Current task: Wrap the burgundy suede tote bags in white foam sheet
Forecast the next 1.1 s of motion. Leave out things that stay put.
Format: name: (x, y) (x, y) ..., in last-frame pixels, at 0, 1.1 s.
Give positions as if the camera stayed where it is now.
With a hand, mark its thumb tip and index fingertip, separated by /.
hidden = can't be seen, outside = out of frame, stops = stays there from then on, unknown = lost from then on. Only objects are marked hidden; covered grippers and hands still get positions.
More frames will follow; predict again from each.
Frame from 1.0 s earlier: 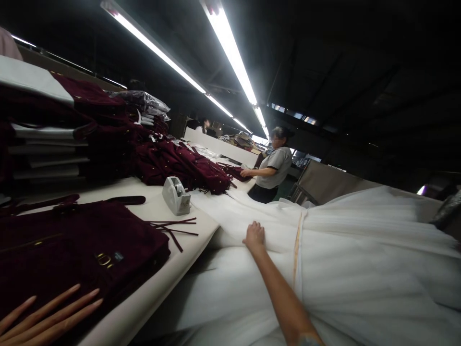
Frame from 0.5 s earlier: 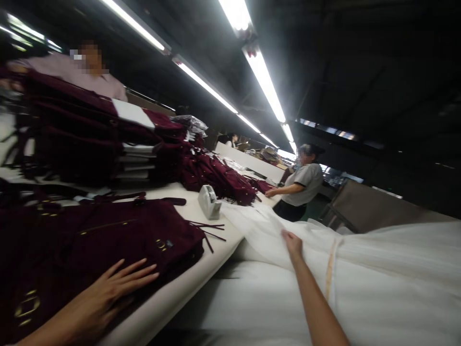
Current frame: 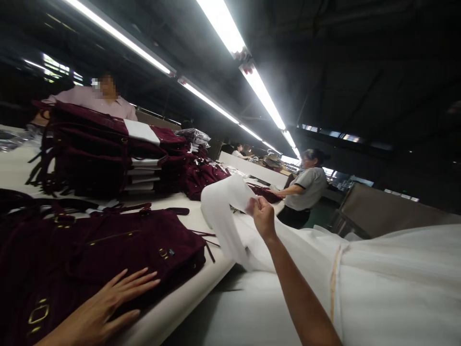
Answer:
white foam sheet strip: (225, 210) (117, 281)
left hand: (136, 313)/(155, 285) (114, 223)/(110, 218)
right hand: (252, 197)/(250, 201) (150, 278)/(154, 275)

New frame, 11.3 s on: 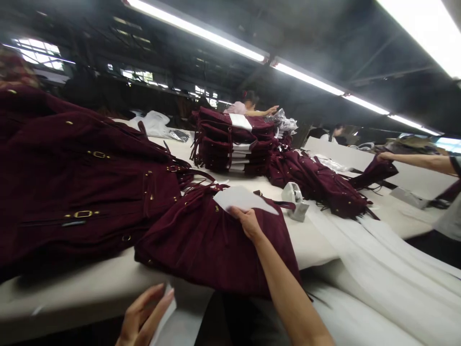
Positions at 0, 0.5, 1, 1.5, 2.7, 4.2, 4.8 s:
white foam sheet strip: (242, 200) (262, 190) (230, 167) (252, 170) (220, 195) (256, 165) (232, 225)
right hand: (232, 208)/(230, 207) (255, 202)/(253, 200) (234, 188)/(233, 189) (233, 177)/(228, 190) (236, 194)/(233, 186) (264, 162)/(264, 162) (239, 232)/(235, 226)

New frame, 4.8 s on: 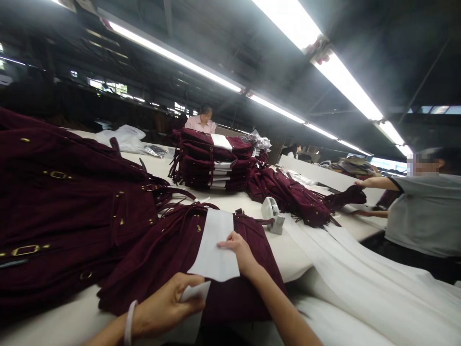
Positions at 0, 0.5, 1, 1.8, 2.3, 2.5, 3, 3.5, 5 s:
white foam sheet strip: (215, 245) (212, 252) (217, 262) (218, 271) (214, 267) (216, 268) (209, 274) (202, 270) (207, 262)
left hand: (208, 304)/(192, 305) (200, 310)/(198, 327) (213, 317)/(207, 331) (249, 254)/(245, 258) (227, 260)/(218, 268) (234, 254)/(229, 257) (226, 252)/(217, 257) (163, 259)/(163, 251) (148, 262)/(139, 269)
right hand: (223, 251)/(218, 246) (214, 269)/(206, 261) (217, 268)/(205, 260) (222, 259)/(218, 256) (224, 284)/(226, 298) (224, 287)/(231, 298) (221, 286)/(216, 293) (215, 267)/(221, 285) (217, 256)/(224, 271)

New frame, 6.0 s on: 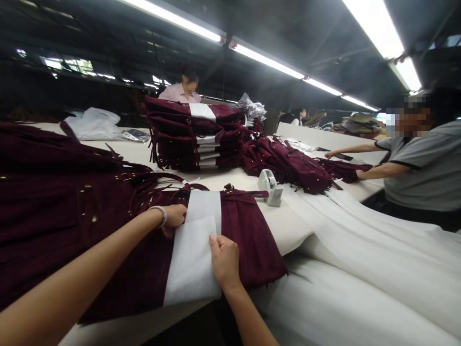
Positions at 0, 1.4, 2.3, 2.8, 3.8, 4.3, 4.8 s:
white foam sheet strip: (196, 248) (198, 246) (199, 240) (202, 238) (199, 242) (204, 243) (203, 243)
right hand: (213, 236)/(213, 254) (219, 226)/(218, 233) (223, 211)/(221, 219) (226, 218)/(221, 225) (206, 239)/(217, 250) (218, 244)/(222, 243) (214, 228)/(222, 228)

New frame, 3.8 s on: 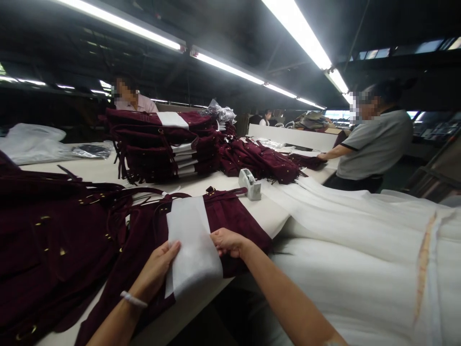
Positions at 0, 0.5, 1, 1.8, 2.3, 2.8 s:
left hand: (187, 241)/(184, 247) (197, 248)/(191, 251) (193, 246)/(189, 243) (188, 245)/(186, 245) (180, 243)/(180, 249) (167, 246)/(176, 248)
right hand: (199, 239)/(211, 247) (211, 243)/(214, 242) (205, 228)/(212, 227) (200, 236)/(199, 223) (186, 218)/(193, 220) (189, 219)/(191, 223)

